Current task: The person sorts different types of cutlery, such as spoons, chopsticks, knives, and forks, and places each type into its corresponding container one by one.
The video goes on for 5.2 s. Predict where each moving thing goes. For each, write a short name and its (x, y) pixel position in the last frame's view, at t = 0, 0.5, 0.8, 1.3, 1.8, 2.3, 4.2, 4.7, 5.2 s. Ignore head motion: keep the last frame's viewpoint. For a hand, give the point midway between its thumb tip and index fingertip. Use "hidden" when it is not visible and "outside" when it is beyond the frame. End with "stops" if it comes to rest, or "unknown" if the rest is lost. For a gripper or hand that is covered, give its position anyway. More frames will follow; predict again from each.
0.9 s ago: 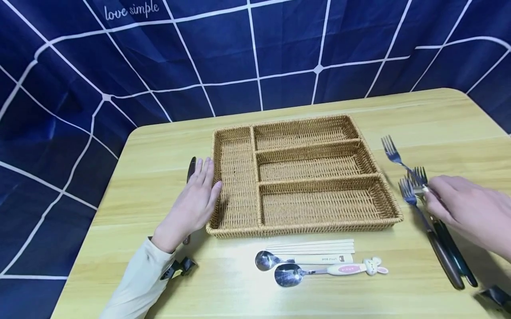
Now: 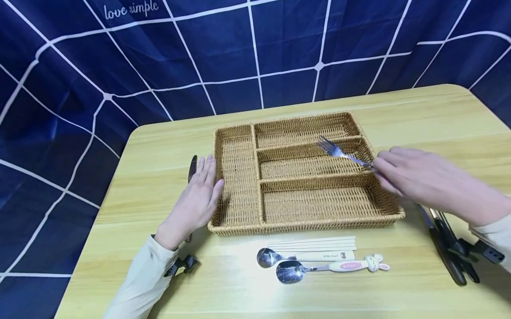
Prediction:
cream-handled fork: (369, 166) (335, 178) (326, 190) (316, 200) (310, 204) stops
black fork: (446, 222) hidden hidden hidden hidden hidden (451, 205) (444, 188) (437, 169)
right hand: (392, 178) (361, 186) (351, 193) (343, 194) (336, 198) (354, 195) (463, 207) unknown

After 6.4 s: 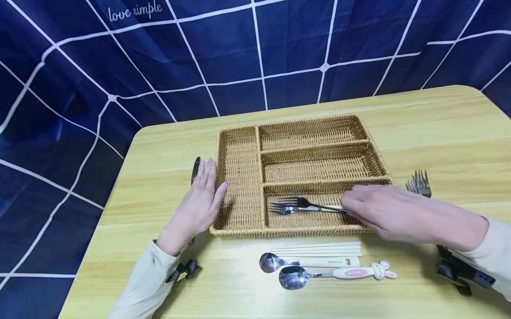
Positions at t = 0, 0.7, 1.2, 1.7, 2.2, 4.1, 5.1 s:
black fork: (332, 209) (330, 216) stops
green-handled gold fork: hidden hidden hidden hidden hidden (442, 223) (456, 213)
right hand: (365, 218) (353, 222) (348, 223) (353, 218) (356, 212) (454, 229) (476, 223)

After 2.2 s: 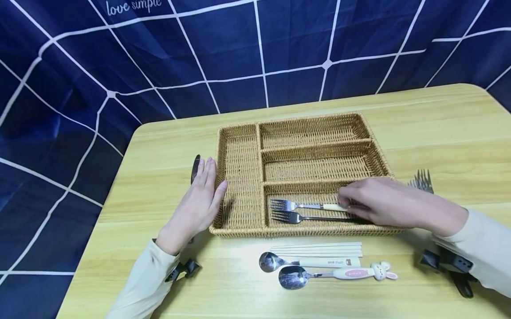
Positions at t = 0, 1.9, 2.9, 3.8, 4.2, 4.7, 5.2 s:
green-handled gold fork: hidden (444, 224) (458, 214) (394, 193) (370, 193) (348, 196) (334, 200)
right hand: (357, 212) (456, 230) (479, 224) (415, 206) (390, 201) (367, 203) (355, 203)

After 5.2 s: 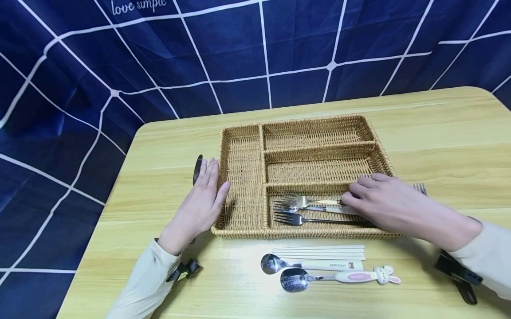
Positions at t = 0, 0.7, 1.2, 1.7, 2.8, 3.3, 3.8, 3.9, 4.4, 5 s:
green-handled gold fork: (338, 202) (330, 200) (326, 200) stops
brown-handled fork: (446, 253) (446, 253) (446, 253) (446, 253) (446, 253) (446, 253) (434, 237) (436, 238) (444, 235) (452, 208)
right hand: (359, 205) (352, 204) (347, 200) (347, 205) (438, 199) unknown

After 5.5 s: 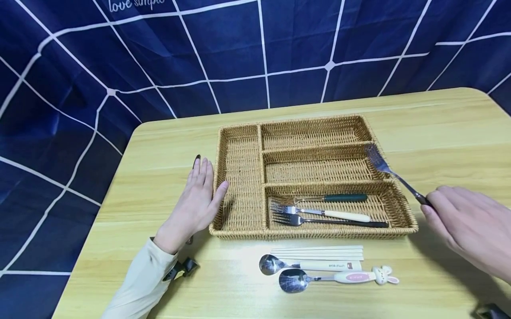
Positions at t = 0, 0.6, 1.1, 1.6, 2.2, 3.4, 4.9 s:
brown-handled fork: (420, 198) (379, 186) (346, 195) (335, 205) (333, 203) stops
pink bunny-handled spoon: (337, 277) (337, 277) (337, 277) (337, 277) (337, 277) (339, 277) (344, 207)
right hand: (442, 212) (402, 199) (367, 201) (356, 211) (354, 208) (359, 272) (368, 201)

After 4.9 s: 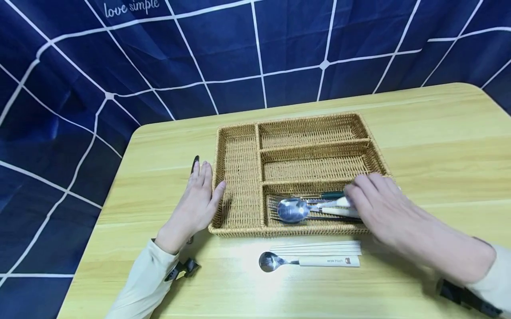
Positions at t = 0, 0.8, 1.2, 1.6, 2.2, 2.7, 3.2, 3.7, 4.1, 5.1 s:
pink bunny-handled spoon: (340, 203) (334, 142) (328, 126) (324, 120) (323, 132) (318, 139) stops
right hand: (363, 197) (356, 140) (349, 125) (344, 119) (342, 130) (336, 132) (350, 120) (364, 155) (352, 214) (339, 266)

